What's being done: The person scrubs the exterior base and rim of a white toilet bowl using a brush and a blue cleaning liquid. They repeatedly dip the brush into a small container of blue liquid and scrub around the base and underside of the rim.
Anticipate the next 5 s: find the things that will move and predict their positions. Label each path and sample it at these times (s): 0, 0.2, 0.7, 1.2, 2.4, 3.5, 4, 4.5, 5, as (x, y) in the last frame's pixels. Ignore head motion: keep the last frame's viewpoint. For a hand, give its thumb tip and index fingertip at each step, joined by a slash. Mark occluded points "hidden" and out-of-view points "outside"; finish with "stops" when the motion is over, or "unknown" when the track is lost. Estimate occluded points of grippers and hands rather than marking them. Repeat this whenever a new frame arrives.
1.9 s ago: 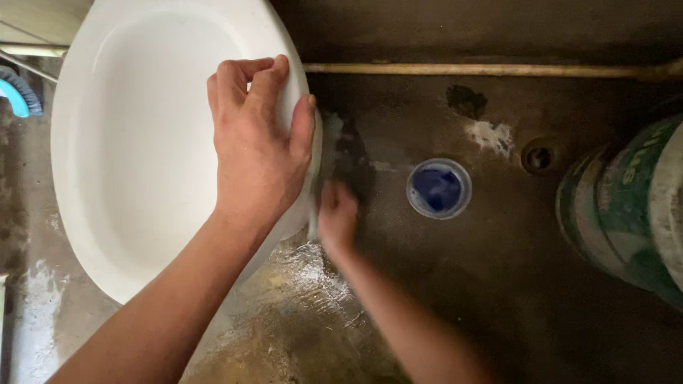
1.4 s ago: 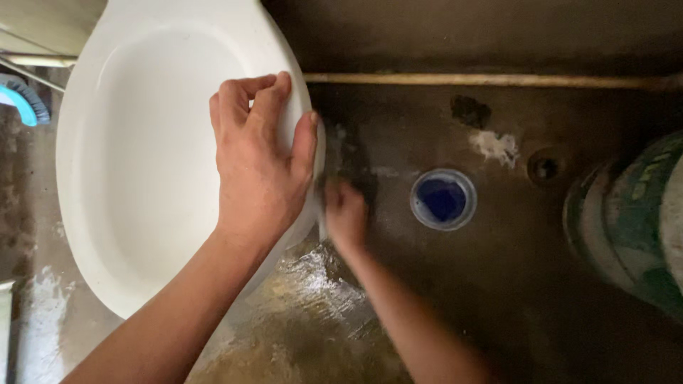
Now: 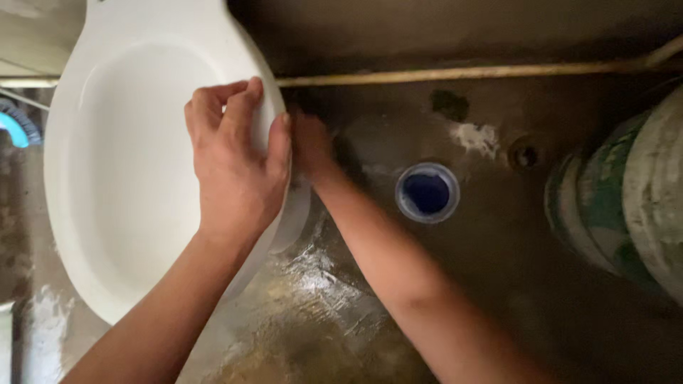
grey hand scrub brush: hidden (303, 189) (305, 186) (288, 144) (279, 123) (292, 203) (272, 242) (279, 221) (281, 221)
left hand: (282, 120)/(259, 84) (278, 118)/(255, 82) (279, 120)/(258, 87) (281, 117)/(258, 85) (270, 111)/(252, 81) (268, 99)/(248, 71) (271, 99)/(252, 70) (275, 101)/(256, 73) (277, 99)/(259, 71)
right hand: (279, 130)/(287, 122) (291, 168)/(291, 167) (295, 163)/(298, 163) (279, 121)/(281, 115) (272, 84)/(258, 91) (299, 163)/(293, 158) (299, 192)/(286, 210) (298, 173)/(291, 178) (286, 182)/(278, 181)

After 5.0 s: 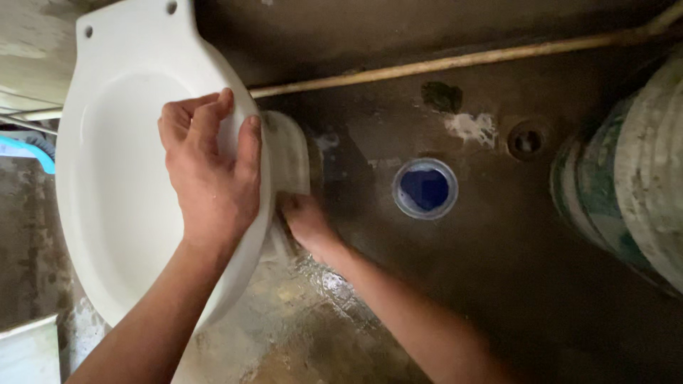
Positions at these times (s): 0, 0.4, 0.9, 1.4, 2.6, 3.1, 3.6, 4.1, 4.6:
grey hand scrub brush: (282, 230) (291, 213) (282, 165) (249, 115) (237, 118) hidden hidden hidden hidden
left hand: (252, 124)/(231, 98) (250, 125)/(231, 99) (248, 126)/(228, 102) (242, 132)/(223, 105) (234, 138)/(209, 104) (229, 132)/(207, 98) (226, 128)/(204, 94) (220, 127)/(199, 94) (228, 128)/(204, 92)
right hand: (283, 192)/(276, 191) (277, 190)/(273, 193) (278, 147)/(282, 150) (230, 106)/(230, 113) (221, 112)/(217, 117) (235, 115)/(230, 117) (245, 109)/(243, 118) (250, 120)/(261, 127) (253, 111)/(254, 120)

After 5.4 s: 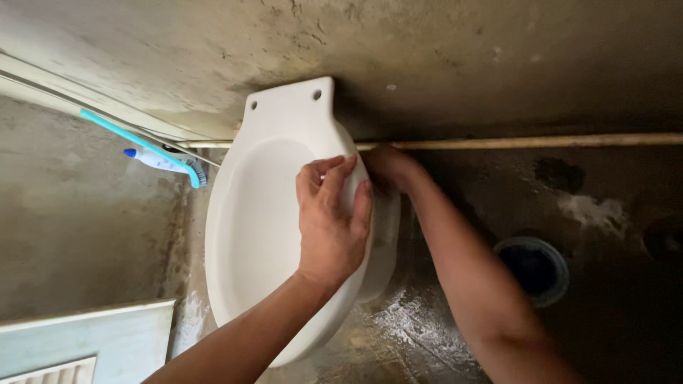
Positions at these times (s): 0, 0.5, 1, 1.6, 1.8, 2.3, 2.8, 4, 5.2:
grey hand scrub brush: hidden hidden (416, 207) (573, 290) (577, 283) (522, 260) (498, 235) hidden (426, 222)
left hand: (366, 188)/(356, 161) (357, 185)/(347, 158) (348, 179)/(339, 156) (410, 175)/(406, 161) (416, 181)/(411, 166) (370, 188)/(368, 173) (331, 185)/(316, 184) (395, 266)/(317, 235) (385, 261)/(308, 230)
right hand: (361, 160)/(366, 173) (359, 163)/(365, 172) (405, 190)/(416, 183) (554, 271)/(553, 263) (571, 275)/(576, 262) (542, 274)/(521, 262) (532, 232)/(522, 236) (394, 180)/(370, 169) (393, 214)/(397, 205)

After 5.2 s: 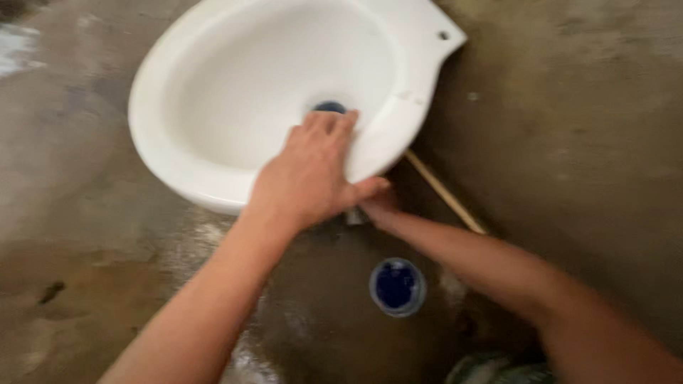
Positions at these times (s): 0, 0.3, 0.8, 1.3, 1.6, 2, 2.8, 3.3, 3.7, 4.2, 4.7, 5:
grey hand scrub brush: (356, 213) (405, 160) (441, 88) (431, 46) (443, 122) (463, 94) (363, 204) (352, 213) (405, 173) (454, 306) (427, 267) (437, 232)
small clear tub of blue liquid: (397, 287) (397, 287) (397, 287) (397, 287) (397, 287) (397, 287) (397, 287) (397, 287) (397, 287) (397, 287) (408, 246) (406, 238)
left hand: (386, 189)/(352, 113) (394, 187)/(359, 113) (368, 225)/(346, 193) (359, 217)/(347, 189) (372, 203)/(360, 160) (353, 189)/(337, 154) (335, 194)/(341, 160) (332, 205)/(346, 166) (344, 207)/(354, 169) (337, 205)/(352, 165) (342, 204)/(356, 167) (342, 207)/(357, 170)
right hand: (345, 185)/(350, 183) (412, 135)/(411, 137) (434, 89)/(454, 90) (425, 38)/(439, 49) (442, 83)/(459, 97) (476, 71)/(482, 83) (407, 178)/(406, 171) (397, 194)/(381, 182) (419, 170)/(423, 158) (439, 312)/(449, 311) (426, 254)/(436, 255) (430, 241)/(439, 235)

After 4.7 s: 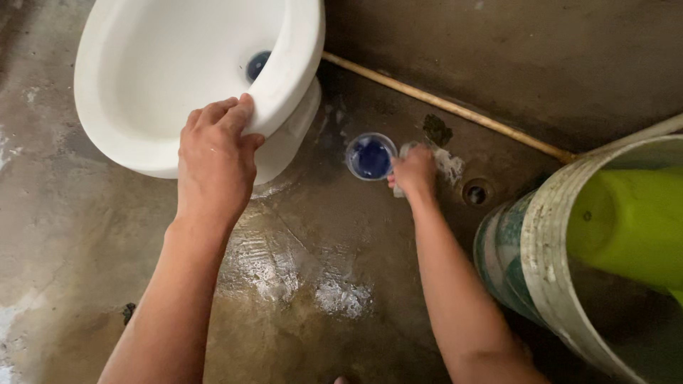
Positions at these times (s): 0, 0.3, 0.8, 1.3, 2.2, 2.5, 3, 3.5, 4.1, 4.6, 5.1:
grey hand scrub brush: (403, 169) (393, 131) (369, 149) hidden hidden hidden (306, 165) (289, 180) (272, 183) (287, 169) (264, 157)
small clear tub of blue liquid: (371, 157) (361, 147) stops
left hand: (254, 137)/(246, 97) (256, 140)/(248, 100) (255, 137)/(248, 99) (259, 138)/(248, 98) (261, 137)/(249, 95) (267, 141)/(256, 99) (211, 159)/(200, 135) (205, 154)/(202, 147) (200, 155)/(196, 145) (196, 153)/(191, 145) (194, 159)/(191, 142)
right hand: (396, 157)/(408, 154) (389, 142)/(397, 133) (364, 141)/(369, 141) (301, 157)/(299, 162) (307, 156)/(296, 163) (315, 148)/(306, 154) (297, 188)/(296, 186) (267, 200)/(267, 196) (237, 206)/(235, 200) (290, 184)/(284, 180) (269, 176)/(259, 176)

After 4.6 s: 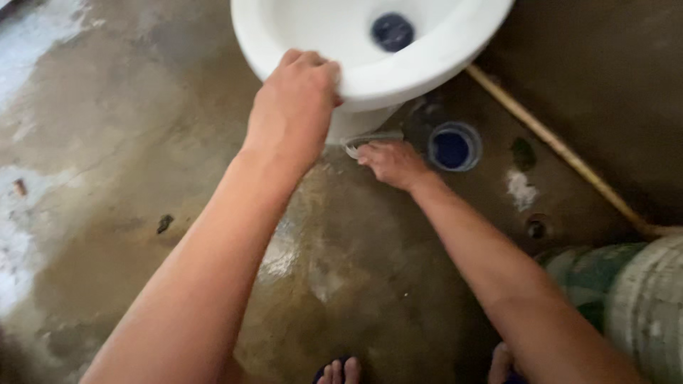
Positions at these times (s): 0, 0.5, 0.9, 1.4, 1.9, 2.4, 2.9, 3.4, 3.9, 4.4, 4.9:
grey hand scrub brush: (371, 142) (362, 122) (329, 138) (478, 157) (489, 160) (402, 135) (408, 133) (416, 131) (424, 128) (437, 98) (393, 71)
left hand: (338, 93)/(337, 82) (332, 98)/(335, 80) (329, 98)/(329, 95) (324, 98)/(317, 103) (405, 104)/(391, 71) (422, 80)/(415, 65) (449, 82)/(432, 37) (447, 78)/(423, 38) (441, 79)/(422, 40) (434, 68)/(421, 34) (396, 34)/(387, 18)
right hand: (369, 157)/(363, 151) (360, 142)/(349, 138) (340, 136)/(327, 124) (480, 144)/(490, 140) (456, 148)/(454, 148) (421, 137)/(426, 123) (434, 69)/(424, 67) (425, 96)/(408, 80) (477, 106)/(463, 92) (479, 66)/(487, 57) (420, 43)/(431, 46)

